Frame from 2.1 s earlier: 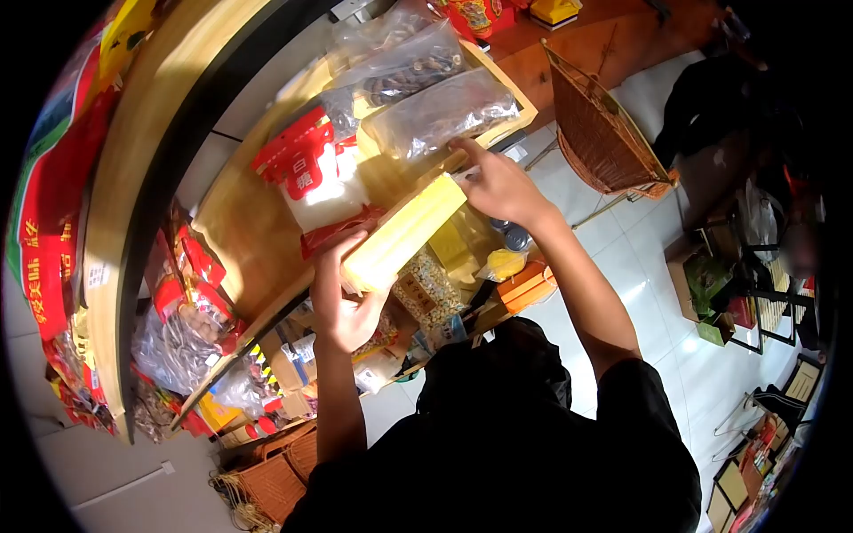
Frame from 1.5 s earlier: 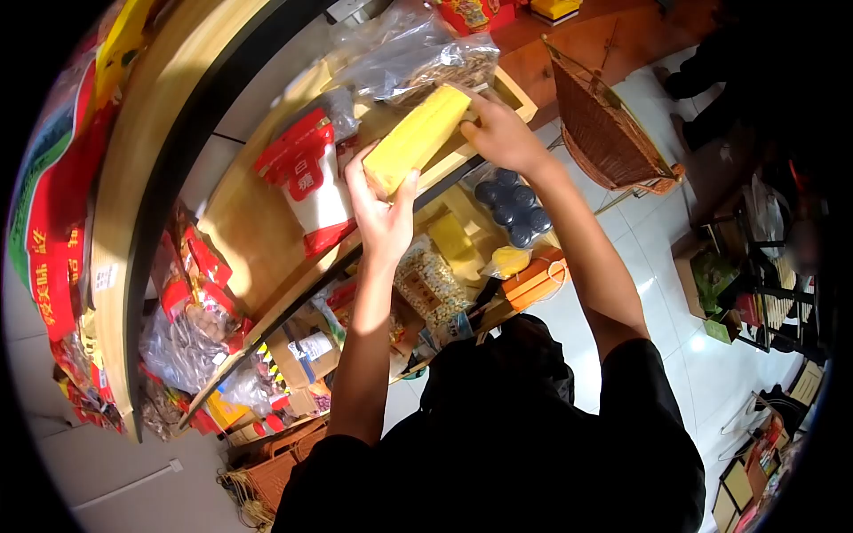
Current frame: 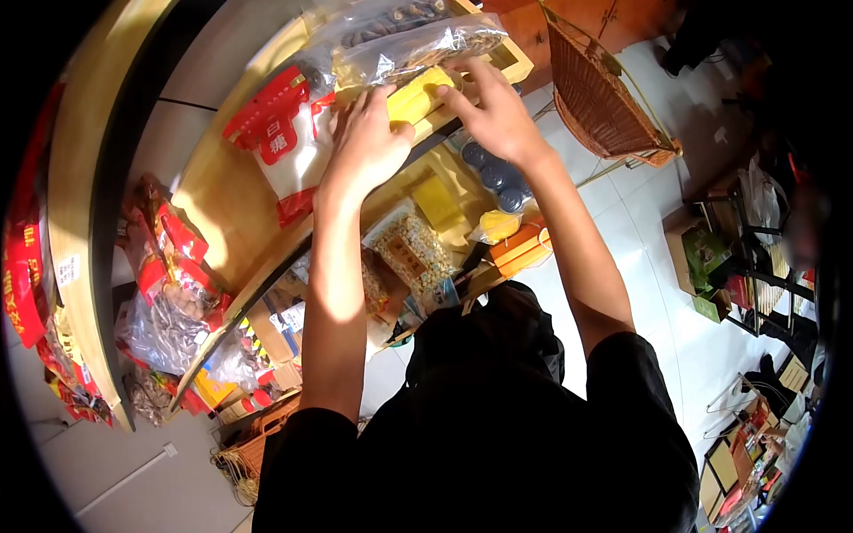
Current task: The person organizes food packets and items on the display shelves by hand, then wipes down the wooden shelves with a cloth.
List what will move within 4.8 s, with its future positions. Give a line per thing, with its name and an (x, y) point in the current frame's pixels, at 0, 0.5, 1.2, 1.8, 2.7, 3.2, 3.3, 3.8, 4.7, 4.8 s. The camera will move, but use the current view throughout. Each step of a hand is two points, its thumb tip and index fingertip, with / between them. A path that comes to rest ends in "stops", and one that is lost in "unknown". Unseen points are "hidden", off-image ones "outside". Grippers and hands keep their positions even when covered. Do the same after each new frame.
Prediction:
yellow wrapped block pack: (417, 97) (405, 113) stops
yellow wrapped block pack: (436, 201) (436, 201) (436, 201) (445, 211) (447, 209) (384, 289) (368, 316) (384, 369) (378, 136) (386, 94)
left hand: (403, 122)/(385, 85) (436, 217)/(440, 207) (429, 185)/(420, 168) (439, 193)/(435, 179) (458, 239)/(443, 192) (358, 309)/(349, 266) (341, 332)/(332, 286) (361, 400)/(353, 372) (331, 210)/(320, 157) (342, 160)/(337, 100)
right hand: (445, 90)/(454, 64) (457, 244)/(458, 233) (440, 246)/(450, 246) (443, 224)/(443, 221) (468, 214)/(460, 179) (456, 253)/(443, 230) (438, 282)/(427, 248) (419, 368)/(434, 316) (441, 114)/(431, 85) (451, 76)/(442, 66)

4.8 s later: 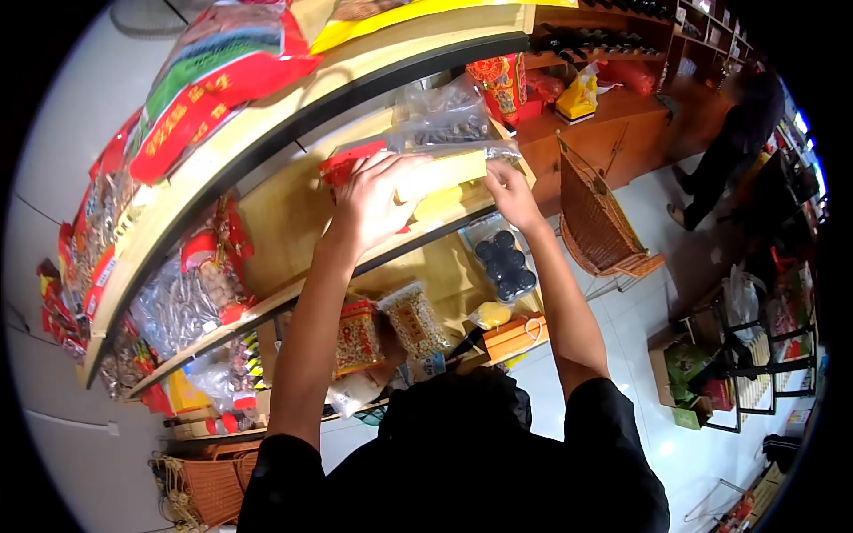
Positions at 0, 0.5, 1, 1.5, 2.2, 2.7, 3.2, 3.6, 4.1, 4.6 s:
left hand: (416, 194)/(426, 160) (429, 178)/(423, 148) (423, 184)/(419, 161) (427, 185)/(421, 168) (526, 197)/(513, 174) (519, 498)/(505, 409) outside (224, 470)/(217, 465) (399, 388)/(403, 381) (410, 381)/(415, 376)
right hand: (481, 173)/(477, 167) (479, 147)/(474, 141) (482, 154)/(480, 153) (487, 165)/(479, 161) (482, 194)/(479, 164) (479, 195)/(474, 166) (473, 197)/(473, 166) (500, 241)/(506, 217) (451, 398)/(450, 395) (440, 389)/(441, 388)

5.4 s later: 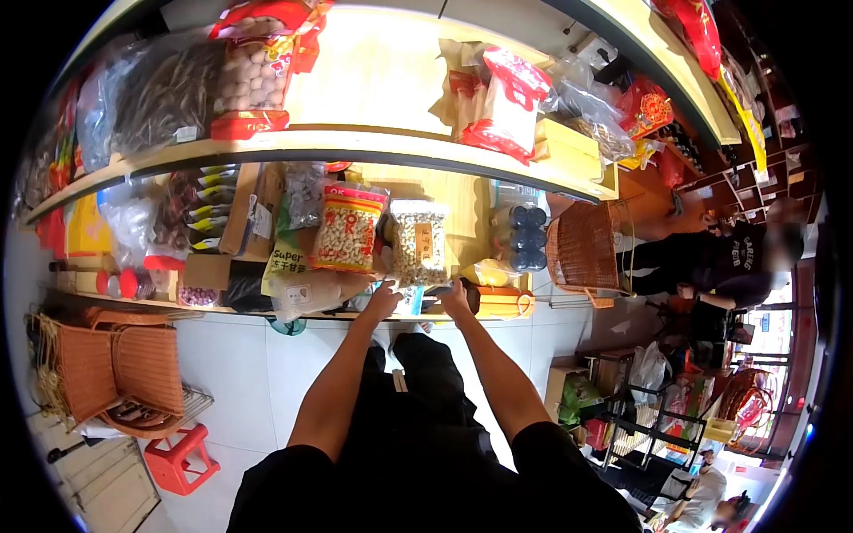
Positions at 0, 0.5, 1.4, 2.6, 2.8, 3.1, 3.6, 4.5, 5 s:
clear lotus seed bag with orange label: (420, 243) (419, 241) (415, 244) (421, 241) (421, 251) (414, 273) (403, 195) (415, 89) (424, 95)
left hand: (403, 297)/(393, 284) (411, 275)/(397, 256) (404, 271)/(395, 242) (416, 264)/(408, 265) (420, 272)/(409, 262) (406, 300)/(396, 287) (391, 264)/(369, 226) (401, 104)/(381, 88) (417, 112)/(395, 88)
right hand: (435, 294)/(450, 274) (438, 285)/(455, 267) (431, 279)/(435, 276) (437, 269)/(448, 261) (437, 280)/(442, 276) (438, 308)/(439, 301) (437, 269)/(451, 228) (418, 126)/(434, 98) (440, 192)/(441, 148)

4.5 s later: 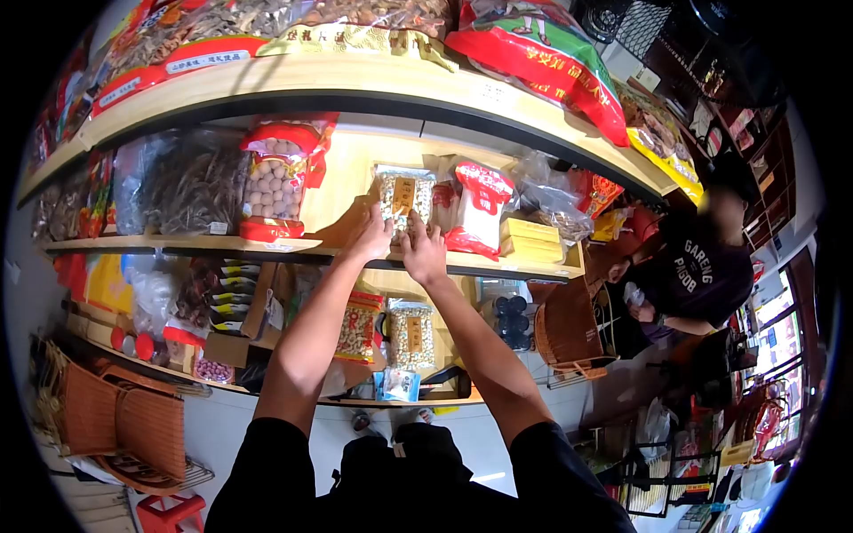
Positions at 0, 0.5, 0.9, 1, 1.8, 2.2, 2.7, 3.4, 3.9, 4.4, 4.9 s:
clear lotus seed bag with orange label: (411, 336) (411, 336) (411, 336) (411, 336) (420, 330) (420, 341) (408, 364) (405, 212) (417, 198) stops
left hand: (391, 218)/(376, 204) (404, 225)/(386, 204) (382, 265)/(380, 251) (383, 307)/(383, 296) (406, 363)/(396, 342) (414, 368)/(408, 358) (398, 394)/(387, 377) (401, 239)/(392, 224) (406, 218)/(384, 202) (406, 217)/(390, 189) (404, 214)/(389, 193)
right hand: (405, 236)/(417, 212) (425, 290)/(423, 254) (437, 383)/(437, 377) (435, 388)/(435, 383) (420, 365)/(437, 350) (419, 371)/(424, 368) (413, 410)/(425, 384) (432, 254)/(448, 223) (423, 262)/(439, 218) (426, 279)/(434, 234) (434, 344)/(435, 328)

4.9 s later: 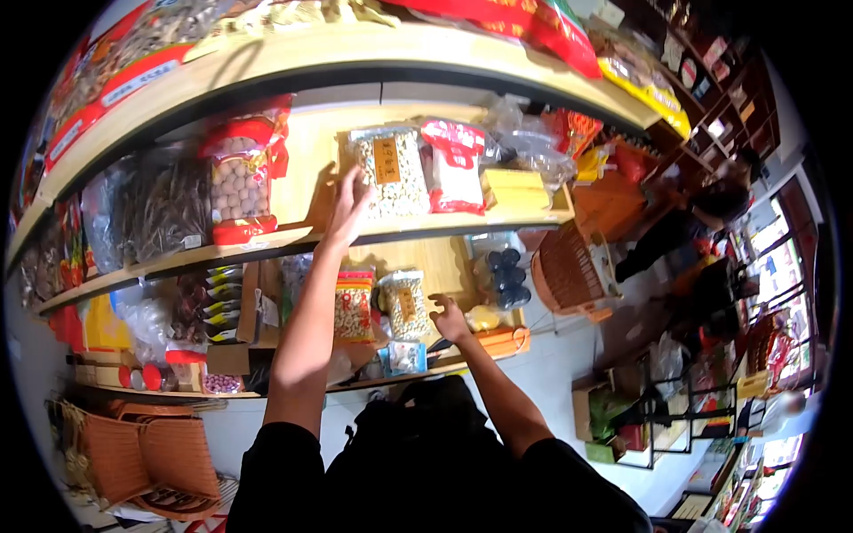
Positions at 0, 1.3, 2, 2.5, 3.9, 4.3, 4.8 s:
clear lotus seed bag with orange label: (389, 172) (369, 173) stops
clear lotus seed bag with orange label: (405, 305) (407, 303) (422, 318) (379, 314) (389, 154) stops
left hand: (375, 185)/(357, 166) (405, 314)/(400, 321) (411, 335)/(390, 322) (367, 359)/(357, 340) (335, 361)/(337, 358) (327, 310)/(326, 302) (331, 332)/(323, 308)
right hand: (432, 312)/(430, 295) (421, 325)/(428, 315) (441, 345)/(445, 331) (406, 374)/(416, 352) (411, 371)/(411, 363) (375, 317)/(379, 313) (350, 330)/(365, 313)

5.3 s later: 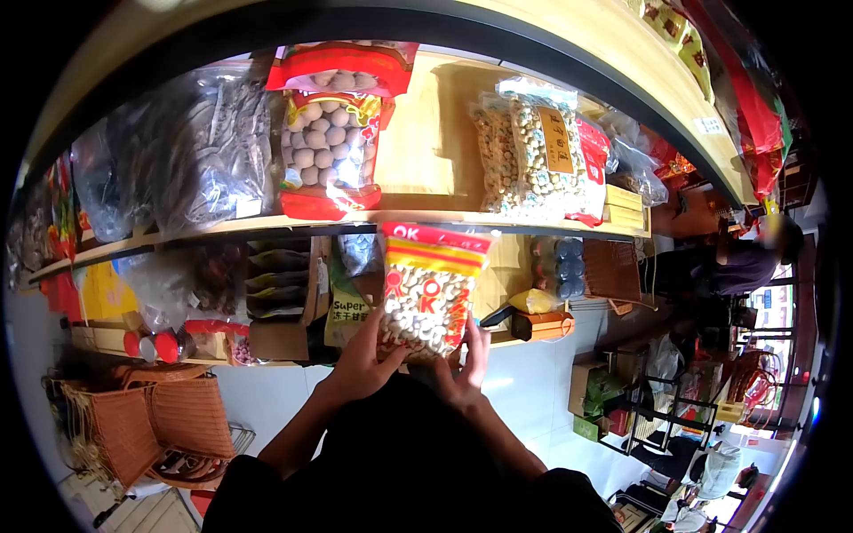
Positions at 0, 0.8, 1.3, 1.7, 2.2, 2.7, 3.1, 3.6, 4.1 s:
red and yellow OK cashew bag: (429, 293) (432, 150) (430, 151) (429, 156) (429, 156) (429, 156) (429, 156) hidden hidden
red and yellow OK cashew bag: hidden (413, 287) (413, 287) (413, 287) (412, 276) (412, 295) (426, 298) (442, 157) (443, 155)
left hand: (400, 349)/(389, 300) (436, 187)/(428, 142) (436, 190)/(437, 153) (420, 209)/(437, 196) (395, 300)/(389, 286) (393, 300)/(383, 297) (391, 334)/(389, 313) (416, 174)/(405, 141) (428, 204)/(445, 163)
right hand: (440, 356)/(471, 313) (438, 209)/(440, 172) (434, 219)/(447, 184) (438, 232)/(451, 199) (419, 311)/(440, 294) (419, 320)/(430, 311) (437, 352)/(457, 323) (471, 206)/(489, 167) (455, 213)/(461, 182)

